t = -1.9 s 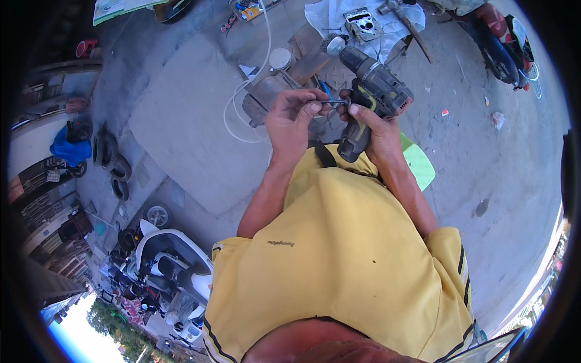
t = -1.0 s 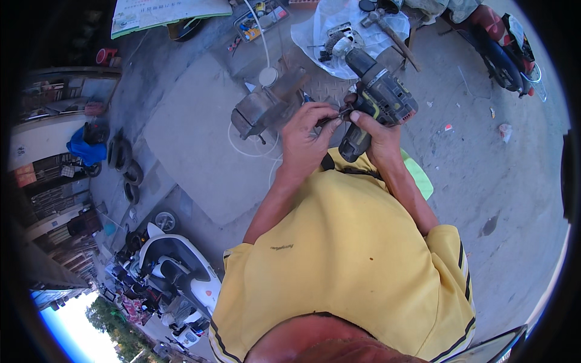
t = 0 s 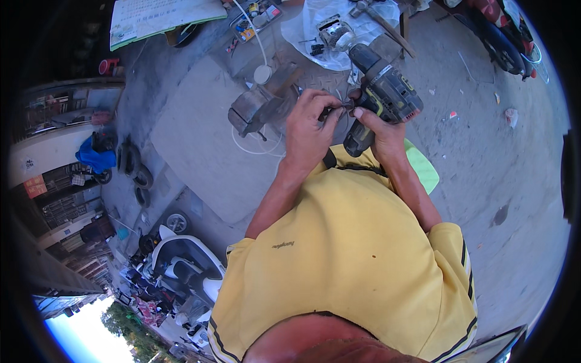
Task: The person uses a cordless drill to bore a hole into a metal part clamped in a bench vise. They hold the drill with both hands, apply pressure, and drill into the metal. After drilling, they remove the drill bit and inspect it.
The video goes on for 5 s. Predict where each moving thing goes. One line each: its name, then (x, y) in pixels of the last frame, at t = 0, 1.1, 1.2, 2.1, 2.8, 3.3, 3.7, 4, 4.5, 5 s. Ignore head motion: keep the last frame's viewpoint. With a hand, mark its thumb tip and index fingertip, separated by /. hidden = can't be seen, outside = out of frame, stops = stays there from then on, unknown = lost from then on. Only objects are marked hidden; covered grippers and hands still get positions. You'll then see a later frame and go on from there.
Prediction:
black cordless drill with wire brush: (383, 85) (397, 89) (396, 90) (401, 94) (395, 92) (401, 93) stops
small metal engine valve: (339, 107) (351, 99) (351, 99) (353, 99) (346, 102) (354, 102) (359, 103) (370, 101) (372, 94) (375, 92)
left hand: (338, 111)/(336, 103) (340, 100)/(336, 91) (341, 100)/(338, 92) (351, 97)/(352, 92) (352, 104)/(348, 99) (355, 104)/(351, 95) (356, 108)/(353, 97) (364, 107)/(366, 98) (366, 95)/(369, 86) (369, 92)/(372, 84)
right hand: (355, 111)/(364, 88) (369, 106)/(377, 88) (370, 106)/(377, 89) (368, 110)/(382, 92) (365, 111)/(377, 92) (370, 109)/(382, 90) (378, 109)/(382, 89) (379, 108)/(378, 89) (380, 104)/(381, 90) (383, 100)/(381, 94)

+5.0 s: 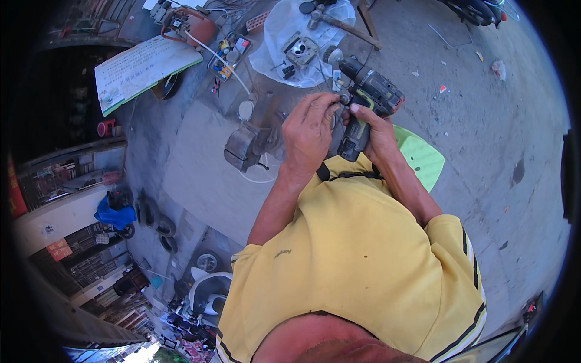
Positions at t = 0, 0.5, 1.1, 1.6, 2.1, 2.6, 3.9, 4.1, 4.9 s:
black cordless drill with wire brush: (370, 89) (370, 89) (370, 90) (371, 91) (370, 98) (342, 120) (303, 123) (299, 124) (291, 123)
small metal engine valve: (341, 102) (341, 103) (340, 103) (341, 103) (292, 86) (277, 115) (239, 119) (238, 116) (228, 115)
left hand: (333, 104)/(332, 96) (334, 104)/(332, 96) (334, 103)/(330, 97) (332, 102)/(327, 97) (284, 90)/(280, 89) (279, 116)/(274, 116) (244, 124)/(237, 128) (243, 123)/(235, 126) (235, 123)/(226, 125)
right hand: (353, 105)/(352, 99) (353, 105)/(351, 100) (352, 107)/(351, 100) (353, 110)/(352, 99) (355, 122)/(355, 102) (335, 146)/(336, 135) (298, 149)/(299, 141) (294, 149)/(296, 140) (286, 149)/(287, 141)

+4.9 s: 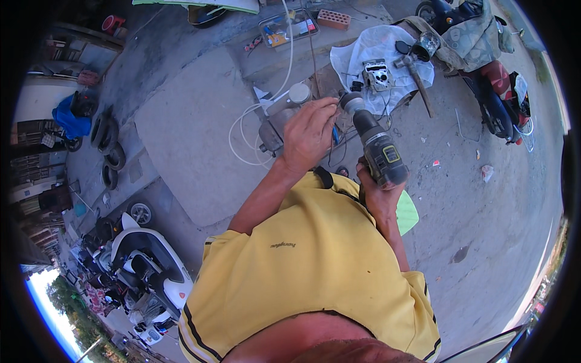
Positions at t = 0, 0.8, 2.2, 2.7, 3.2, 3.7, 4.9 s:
small metal engine valve: (338, 102) (334, 104) (327, 107) (328, 106) stops

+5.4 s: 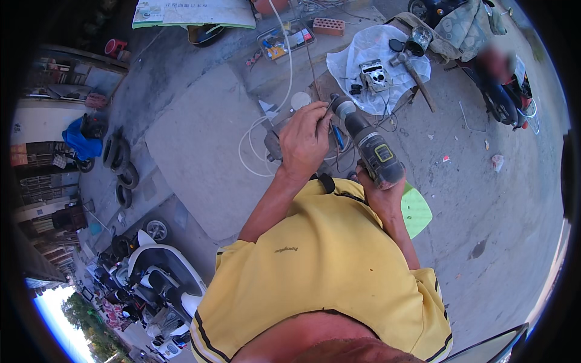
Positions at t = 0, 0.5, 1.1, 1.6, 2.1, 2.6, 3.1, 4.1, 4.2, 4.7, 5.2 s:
left hand: (328, 116)/(323, 110) (327, 116)/(322, 111) (324, 119)/(321, 114) (324, 121)/(320, 116) (325, 122)/(324, 116) (326, 122)/(325, 116) (325, 122)/(325, 117) (322, 119)/(322, 114) (321, 118)/(321, 113) (316, 113)/(312, 109) (317, 109)/(311, 107)

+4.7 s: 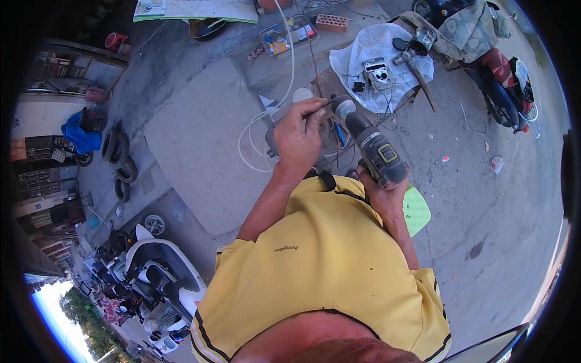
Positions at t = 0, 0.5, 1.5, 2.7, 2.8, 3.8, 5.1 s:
black cordless drill with wire brush: (376, 147) (375, 147) (406, 139) (444, 164) (445, 165) (454, 172) (453, 171)
small metal engine valve: (325, 105) (324, 103) (358, 126) (425, 157) (427, 158) (440, 164) (438, 165)
left hand: (319, 110)/(316, 105) (320, 106)/(314, 103) (348, 120)/(340, 118) (435, 152)/(428, 147) (436, 153)/(430, 148) (451, 159)/(447, 153) (448, 158)/(445, 155)
right hand: (359, 170)/(364, 160) (359, 170)/(364, 161) (385, 151)/(394, 134) (425, 166)/(431, 152) (427, 168)/(433, 153) (437, 172)/(441, 162) (438, 174)/(440, 162)

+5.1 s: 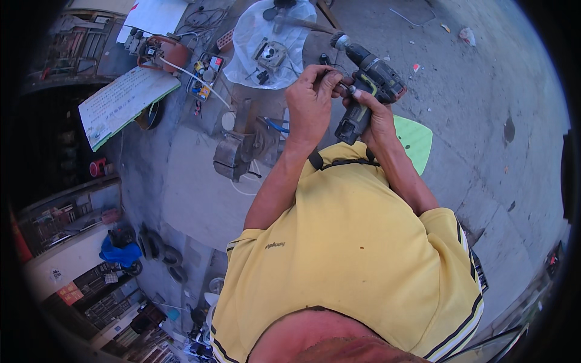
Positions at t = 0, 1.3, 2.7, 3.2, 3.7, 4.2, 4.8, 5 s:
black cordless drill with wire brush: (374, 77) (367, 74) (353, 99) (354, 91) (342, 101) stops
small metal engine valve: (345, 86) (295, 76) (274, 81) (267, 74) (266, 80) stops
left hand: (337, 73)/(337, 73) (280, 74)/(290, 75) (255, 73)/(264, 73) (252, 72)/(261, 71) (249, 74)/(258, 73) stops
right hand: (356, 94)/(355, 80) (352, 94)/(351, 77) (344, 128)/(342, 114) (345, 124)/(343, 105) (339, 134)/(335, 115) (339, 135)/(335, 122) (340, 137)/(335, 126) (342, 133)/(337, 121)

